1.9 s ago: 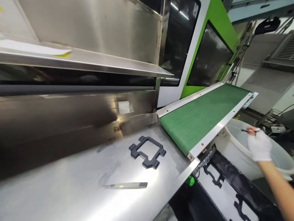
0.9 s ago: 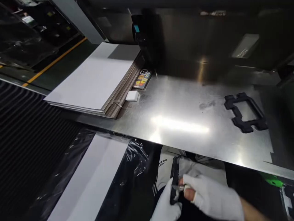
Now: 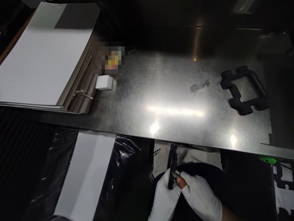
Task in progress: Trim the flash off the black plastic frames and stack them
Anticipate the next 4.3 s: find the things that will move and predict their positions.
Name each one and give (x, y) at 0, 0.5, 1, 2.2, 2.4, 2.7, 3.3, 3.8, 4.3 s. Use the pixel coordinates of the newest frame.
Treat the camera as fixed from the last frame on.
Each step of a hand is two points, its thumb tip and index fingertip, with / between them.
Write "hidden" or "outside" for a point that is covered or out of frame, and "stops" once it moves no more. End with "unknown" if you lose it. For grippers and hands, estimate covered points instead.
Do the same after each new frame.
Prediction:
black plastic frame: (172, 166) (156, 163) (152, 171) (161, 173) (161, 174) (161, 174) (142, 136) (169, 111) (161, 110)
slim trimming knife: (176, 176) (178, 158) (178, 172) (177, 184) (177, 184) (179, 182) (224, 135) (177, 124) (195, 107)
left hand: (181, 183)/(181, 180) (154, 171)/(150, 171) (166, 169)/(165, 170) (174, 184)/(169, 186) (174, 184)/(169, 187) (173, 182)/(169, 186) (118, 143)/(156, 153) (171, 118)/(174, 127) (155, 117)/(162, 126)
right hand: (179, 178)/(177, 185) (175, 156)/(174, 160) (174, 175)/(172, 177) (180, 185)/(182, 192) (180, 184)/(181, 191) (182, 182)/(182, 187) (219, 136)/(214, 138) (185, 129)/(179, 125) (199, 111)/(196, 109)

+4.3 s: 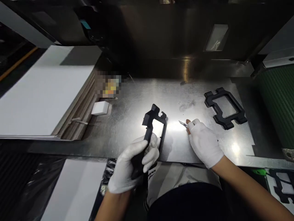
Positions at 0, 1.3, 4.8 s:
black plastic frame: (152, 135) outside hidden
slim trimming knife: (185, 125) (185, 133) (185, 133)
small white sponge block: (100, 108) (118, 133) outside
left hand: (146, 143)/(153, 150) outside unknown
right hand: (189, 129)/(187, 127) (117, 138)/(112, 134) outside

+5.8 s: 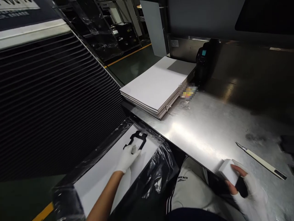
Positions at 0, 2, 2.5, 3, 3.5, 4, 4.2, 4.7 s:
black plastic frame: (288, 149) hidden (209, 203) (224, 206) (223, 204) (211, 199) (210, 200) (209, 198)
slim trimming knife: (261, 161) (245, 146) (228, 217) (209, 219) (212, 219) outside outside outside
small white sponge block: (229, 171) (179, 99) stops
right hand: (227, 180)/(229, 165) (257, 156)/(251, 153) outside outside outside unknown

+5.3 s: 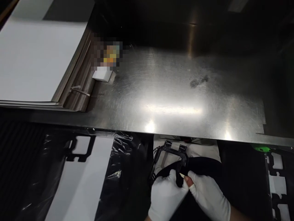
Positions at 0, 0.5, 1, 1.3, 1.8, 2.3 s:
black plastic frame: (168, 162) (166, 162) (168, 139) (172, 107) (177, 108) (177, 120)
slim trimming knife: (183, 176) (186, 171) (224, 128) (179, 121) (190, 106) (206, 100)
right hand: (186, 176)/(187, 186) (188, 172)/(189, 184) (221, 129)/(214, 131) (185, 122)/(185, 121) (194, 110)/(192, 114) (186, 118)/(177, 117)

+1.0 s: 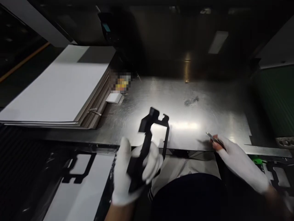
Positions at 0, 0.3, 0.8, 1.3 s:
black plastic frame: (167, 152) (169, 123) (173, 124) (173, 134)
slim trimming knife: (215, 140) (176, 135) (185, 121) (196, 117)
right hand: (212, 141)/(208, 144) (182, 136)/(182, 135) (189, 125)/(188, 128) (180, 131)/(173, 131)

